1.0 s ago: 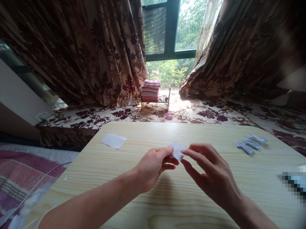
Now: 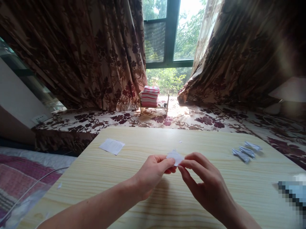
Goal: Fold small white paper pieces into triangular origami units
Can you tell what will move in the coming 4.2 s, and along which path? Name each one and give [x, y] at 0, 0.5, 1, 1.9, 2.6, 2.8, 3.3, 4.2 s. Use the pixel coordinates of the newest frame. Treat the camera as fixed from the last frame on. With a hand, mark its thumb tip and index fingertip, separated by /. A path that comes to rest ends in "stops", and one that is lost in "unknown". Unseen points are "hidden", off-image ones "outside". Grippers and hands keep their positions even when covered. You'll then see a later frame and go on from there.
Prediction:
left hand: [178, 160]/[181, 169] [178, 157]/[177, 171] [178, 159]/[177, 173] [177, 166]/[176, 173] [177, 163]/[177, 167] [179, 164]/[179, 168] [177, 167]/[180, 173] [177, 163]/[176, 167]
right hand: [182, 168]/[179, 169] [183, 169]/[179, 172] [182, 167]/[177, 169] [183, 160]/[183, 168] [180, 163]/[184, 173] [179, 163]/[183, 172] [175, 166]/[179, 175] [183, 158]/[185, 172]

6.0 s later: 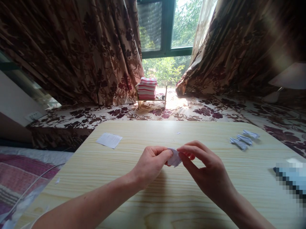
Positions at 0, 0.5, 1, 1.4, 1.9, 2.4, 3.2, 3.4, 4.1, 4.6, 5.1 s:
folded white paper piece: [174, 158] [173, 158] [173, 160] [175, 155] [175, 158] [174, 158] [174, 156] [174, 156] [173, 161] [170, 146] [174, 150]
left hand: [173, 152]/[174, 164] [172, 153]/[172, 164] [173, 149]/[169, 164] [173, 148]/[174, 161] [175, 150]/[179, 163] [177, 151]/[176, 157] [176, 148]/[174, 154] [175, 147]/[174, 153] [173, 155]/[172, 159] [168, 143]/[168, 150] [173, 147]/[173, 154]
right hand: [182, 154]/[177, 153] [183, 157]/[176, 155] [183, 159]/[174, 156] [187, 151]/[181, 154] [180, 155]/[180, 161] [179, 155]/[179, 162] [181, 150]/[176, 157] [182, 148]/[179, 155] [179, 156]/[180, 165] [179, 157]/[179, 147] [179, 158]/[174, 153]

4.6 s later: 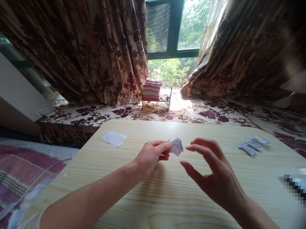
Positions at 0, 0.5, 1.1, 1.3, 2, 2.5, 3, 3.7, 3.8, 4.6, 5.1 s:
folded white paper piece: [176, 146] [180, 151] [181, 151] [181, 151] [180, 153] [182, 150] [183, 152] [183, 154] [184, 153] [183, 158] [184, 157]
left hand: [174, 143]/[173, 151] [179, 148]/[179, 155] [183, 150]/[180, 160] [183, 150]/[180, 160] [184, 152]/[180, 164] [183, 151]/[180, 164] [181, 154]/[176, 166] [182, 156]/[181, 168] [182, 159]/[183, 168] [179, 157]/[180, 166] [182, 154]/[186, 159]
right hand: [185, 159]/[186, 148] [185, 160]/[181, 154] [187, 159]/[183, 157] [187, 159]/[183, 157] [185, 159]/[180, 158] [188, 156]/[185, 156] [188, 157]/[186, 159] [187, 157]/[187, 162] [187, 157]/[187, 162] [188, 155]/[185, 156] [186, 154]/[186, 160]

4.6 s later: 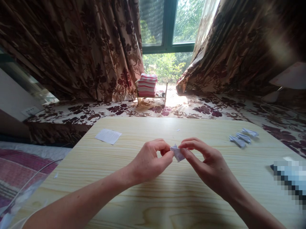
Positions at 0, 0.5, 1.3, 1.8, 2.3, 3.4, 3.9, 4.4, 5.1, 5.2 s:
folded white paper piece: [177, 153] [178, 152] [178, 147] [176, 148] [177, 149] [177, 150] [176, 150] [174, 151] [177, 149] [178, 149]
left hand: [173, 152]/[174, 161] [176, 149]/[180, 154] [179, 151]/[182, 153] [181, 152]/[182, 151] [175, 144]/[177, 147] [177, 146]/[178, 148] [177, 146]/[176, 149] [173, 146]/[173, 152] [176, 146]/[176, 151] [176, 146]/[176, 151]
right hand: [182, 150]/[179, 151] [180, 149]/[180, 154] [182, 145]/[180, 148] [180, 147]/[177, 151] [180, 146]/[178, 149] [179, 148]/[178, 151] [178, 149]/[177, 152] [177, 150]/[176, 155] [174, 152]/[173, 158] [174, 152]/[173, 159]

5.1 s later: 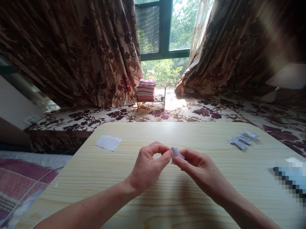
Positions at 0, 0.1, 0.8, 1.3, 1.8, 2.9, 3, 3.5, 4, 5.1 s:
folded white paper piece: [176, 155] [177, 155] [175, 163] [178, 158] [176, 157] [180, 156] [179, 156] [180, 158] [174, 165] [173, 152]
left hand: [174, 152]/[175, 157] [175, 152]/[175, 157] [175, 154]/[176, 162] [176, 153]/[180, 157] [176, 154]/[178, 160] [177, 158]/[179, 163] [177, 158]/[178, 164] [178, 159]/[178, 167] [176, 157]/[174, 159] [174, 148]/[173, 147]
right hand: [173, 158]/[173, 164] [173, 158]/[173, 166] [174, 158]/[175, 164] [178, 152]/[179, 160] [178, 153]/[178, 159] [182, 150]/[180, 156] [181, 150]/[180, 157] [180, 151]/[180, 160] [173, 158]/[172, 164] [174, 156]/[171, 160]

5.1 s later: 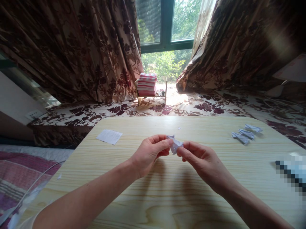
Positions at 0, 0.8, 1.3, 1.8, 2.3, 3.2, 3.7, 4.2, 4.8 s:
folded white paper piece: [175, 144] [174, 147] [175, 150] [176, 149] [175, 152] [175, 141] [174, 143] [174, 143] [170, 139]
left hand: [176, 141]/[174, 140] [178, 143]/[175, 152] [179, 146]/[179, 155] [178, 143]/[177, 144] [177, 144]/[176, 154] [182, 148]/[181, 148] [179, 147]/[183, 148] [181, 149]/[184, 151] [177, 142]/[177, 148]
right hand: [176, 148]/[172, 153] [175, 148]/[175, 157] [175, 152]/[176, 161] [175, 150]/[176, 160] [173, 152]/[175, 161] [181, 143]/[180, 150] [186, 141]/[184, 154] [186, 141]/[185, 155] [181, 144]/[179, 151]

